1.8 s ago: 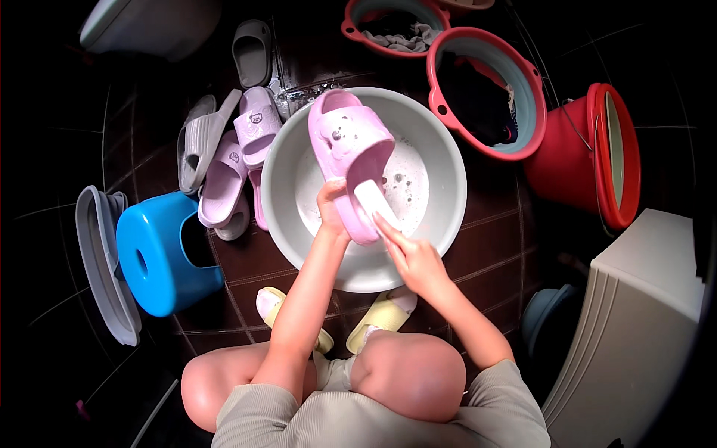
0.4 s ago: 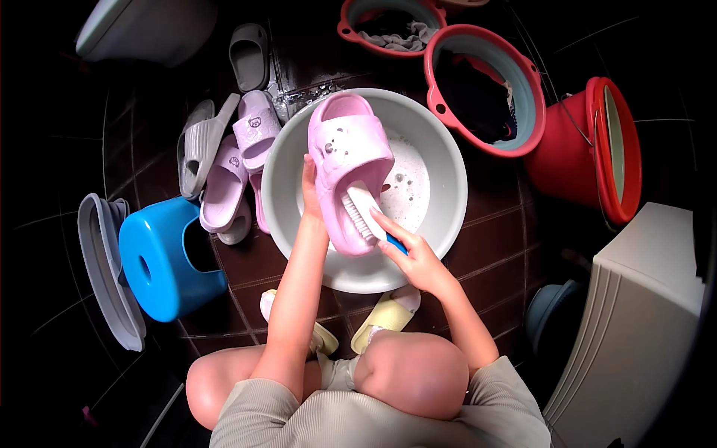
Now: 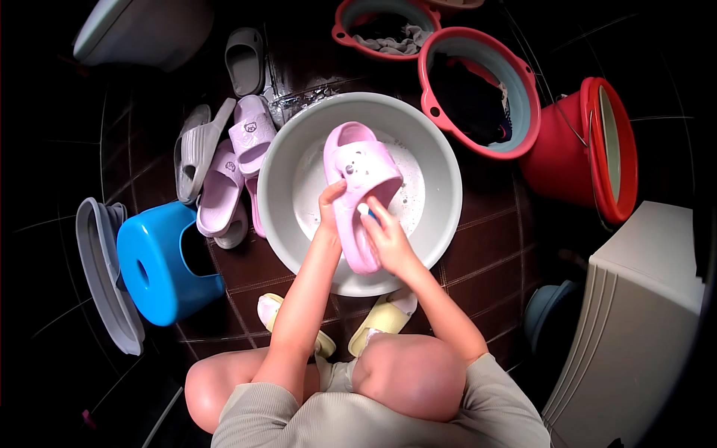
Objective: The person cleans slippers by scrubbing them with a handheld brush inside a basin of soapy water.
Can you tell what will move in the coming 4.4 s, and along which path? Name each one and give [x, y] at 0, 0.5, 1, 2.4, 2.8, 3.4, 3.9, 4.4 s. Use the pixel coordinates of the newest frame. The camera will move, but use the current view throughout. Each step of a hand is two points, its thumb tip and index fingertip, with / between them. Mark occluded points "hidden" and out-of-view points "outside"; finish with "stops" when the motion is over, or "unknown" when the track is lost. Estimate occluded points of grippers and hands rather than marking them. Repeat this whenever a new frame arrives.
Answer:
pink slipper with bear face: [360, 190] [377, 199] [361, 189] [346, 186] [357, 183] [357, 187] [379, 194] [362, 189]
white scrub brush with blue handle: [366, 209] [384, 197] [370, 209] [370, 207] [384, 191] [364, 207] [385, 194] [382, 221]
left hand: [346, 184]/[370, 172] [357, 191]/[377, 176] [346, 188]/[369, 173] [334, 173]/[353, 161] [343, 172]/[362, 159] [338, 181]/[361, 165] [348, 190]/[381, 177] [346, 176]/[369, 163]
right hand: [367, 212]/[364, 209] [379, 195]/[381, 207] [367, 207]/[362, 207] [374, 214]/[369, 195] [383, 205]/[379, 194] [365, 204]/[362, 199] [382, 188]/[382, 202] [382, 206]/[379, 217]

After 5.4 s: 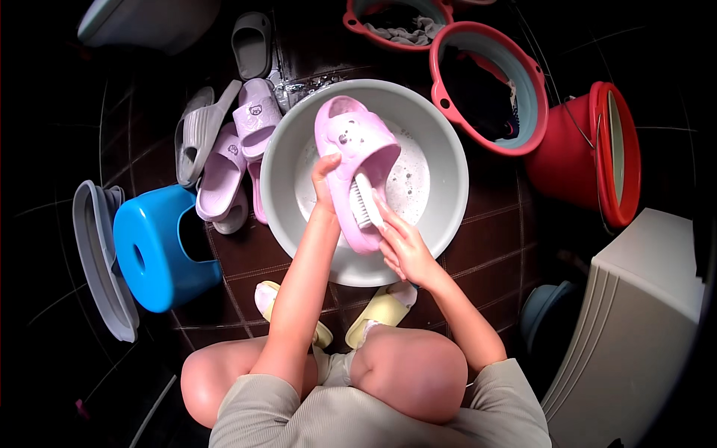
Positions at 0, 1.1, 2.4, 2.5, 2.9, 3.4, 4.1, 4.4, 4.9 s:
pink slipper with bear face: [354, 168] [358, 182] [356, 165] [352, 162] [347, 152] [353, 143] [363, 160] [363, 156] [380, 173]
white scrub brush with blue handle: [370, 209] [381, 208] [378, 211] [377, 224] [391, 232] [382, 226] [384, 232] [381, 233] [400, 149]
left hand: [339, 159]/[364, 142] [349, 169]/[367, 156] [339, 162]/[357, 136] [336, 160]/[356, 133] [334, 132]/[351, 118] [339, 120]/[344, 109] [347, 126]/[368, 123] [346, 126]/[367, 121] [382, 182]/[394, 158]
right hand: [380, 218]/[369, 194] [388, 218]/[382, 193] [377, 222]/[375, 189] [382, 236]/[377, 199] [397, 259]/[395, 223] [392, 250]/[389, 214] [394, 250]/[389, 214] [392, 258]/[386, 220] [412, 181]/[412, 140]

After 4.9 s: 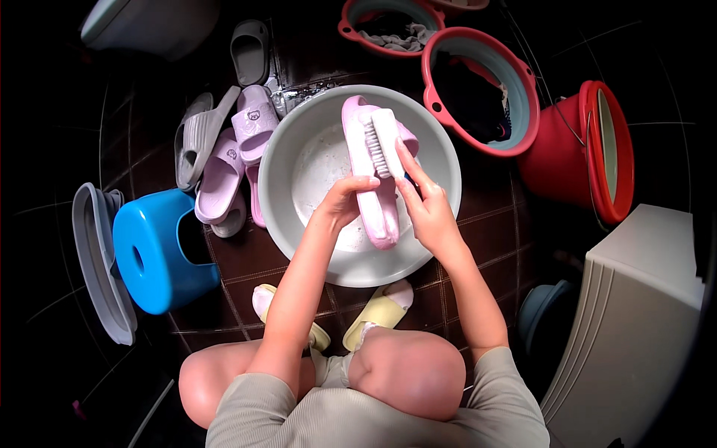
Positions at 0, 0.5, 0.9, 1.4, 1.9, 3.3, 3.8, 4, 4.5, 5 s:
pink slipper with bear face: [372, 176] [379, 185] [375, 190] [368, 189] [364, 201] [367, 186] [350, 189] [349, 187] [345, 184] [339, 179]
white scrub brush with blue handle: [390, 151] [374, 188] [400, 149] [375, 173] [393, 178] [356, 197] [376, 178] [380, 176] [369, 178] [363, 188]
left hand: [373, 184]/[386, 161] [358, 214]/[378, 171] [361, 216]/[372, 166] [357, 216]/[365, 166] [342, 210]/[359, 176] [337, 201]/[338, 184] [339, 196]/[330, 186] [341, 197]/[332, 195] [342, 168]/[363, 160] [342, 163]/[366, 153]
right hand: [401, 181]/[401, 142] [396, 208]/[384, 175] [403, 187]/[396, 157] [390, 205]/[379, 173] [396, 199]/[396, 171] [368, 215]/[361, 190] [383, 197]/[386, 169] [381, 193]/[390, 168] [371, 203]/[375, 172] [373, 209]/[373, 177]

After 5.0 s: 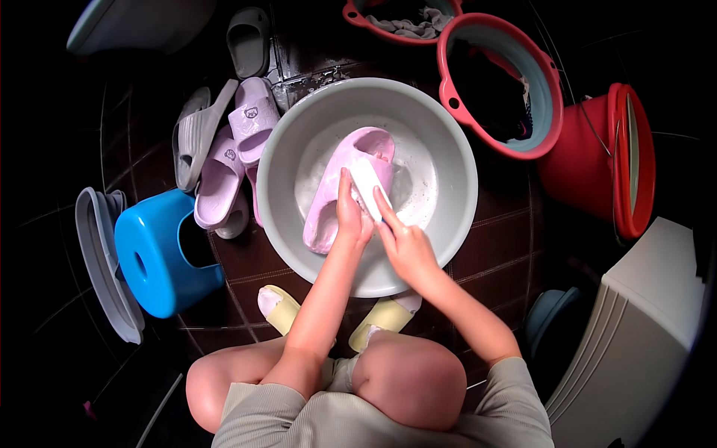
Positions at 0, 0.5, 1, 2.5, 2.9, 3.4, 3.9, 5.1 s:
pink slipper with bear face: [345, 181] [355, 177] [359, 182] [371, 194] [366, 196] [354, 191] [354, 191] [365, 185]
white scrub brush with blue handle: [371, 194] [369, 201] [395, 175] [387, 157] [369, 177] [394, 164] [374, 190] [435, 157]
left hand: [348, 165]/[375, 152] [342, 170]/[366, 158] [342, 169]/[366, 157] [348, 165]/[366, 160] [340, 167]/[359, 162] [334, 156]/[353, 156] [340, 158]/[357, 159] [352, 170]/[361, 173]
right hand: [382, 217]/[382, 182] [384, 226]/[385, 188] [400, 212]/[401, 176] [386, 195]/[388, 162] [376, 212]/[374, 176] [391, 215]/[381, 183] [390, 226]/[378, 198] [439, 183]/[439, 153]

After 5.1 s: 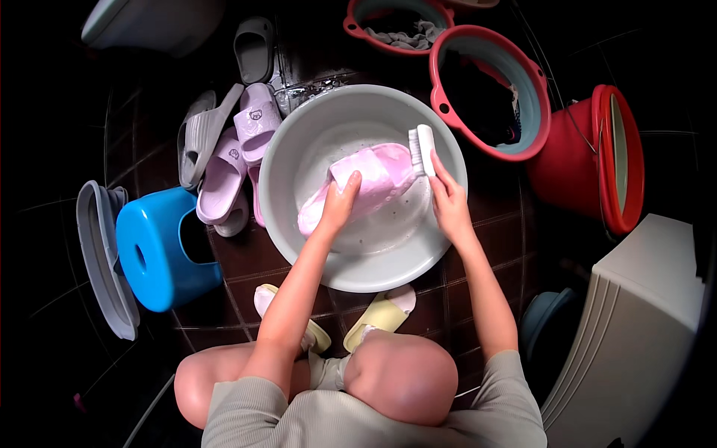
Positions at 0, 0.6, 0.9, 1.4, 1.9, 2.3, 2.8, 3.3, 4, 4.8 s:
pink slipper with bear face: [361, 185] [365, 185] [345, 171] [366, 186] [391, 199] [383, 191] [377, 200] [378, 199] [374, 205] [372, 198]
white scrub brush with blue handle: [427, 158] [382, 178] [379, 218] [419, 182] [415, 139] [423, 139] [372, 176] [369, 183] [365, 185] [389, 159]
left hand: [350, 170]/[358, 174] [334, 157]/[355, 156] [307, 161]/[329, 150] [324, 170]/[344, 161] [385, 197]/[381, 171] [378, 185]/[371, 176] [367, 189]/[361, 184] stops
right hand: [430, 182]/[430, 155] [386, 218]/[379, 190] [377, 248]/[384, 214] [395, 227]/[404, 201] [425, 202]/[417, 176] [420, 174]/[427, 142] [387, 208]/[375, 181] [391, 206]/[378, 180] [388, 203]/[377, 178] [390, 194]/[386, 166]

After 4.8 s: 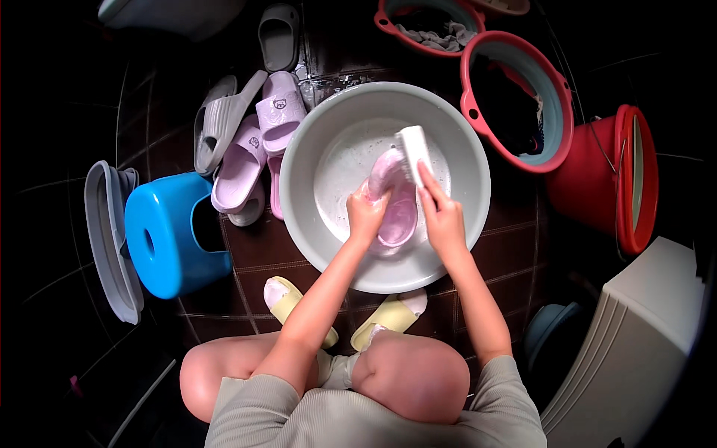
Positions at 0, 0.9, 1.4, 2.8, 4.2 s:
white scrub brush with blue handle: [417, 162] [394, 185] [393, 190] [404, 161] [384, 195]
left hand: [389, 189]/[384, 180] [389, 189]/[387, 184] [389, 189]/[388, 183] [387, 170]/[383, 152] [379, 170]/[380, 150]
right hand: [415, 198]/[413, 169] [418, 209]/[403, 182] [418, 208]/[403, 182] [416, 196]/[414, 167] [401, 231]/[388, 200]

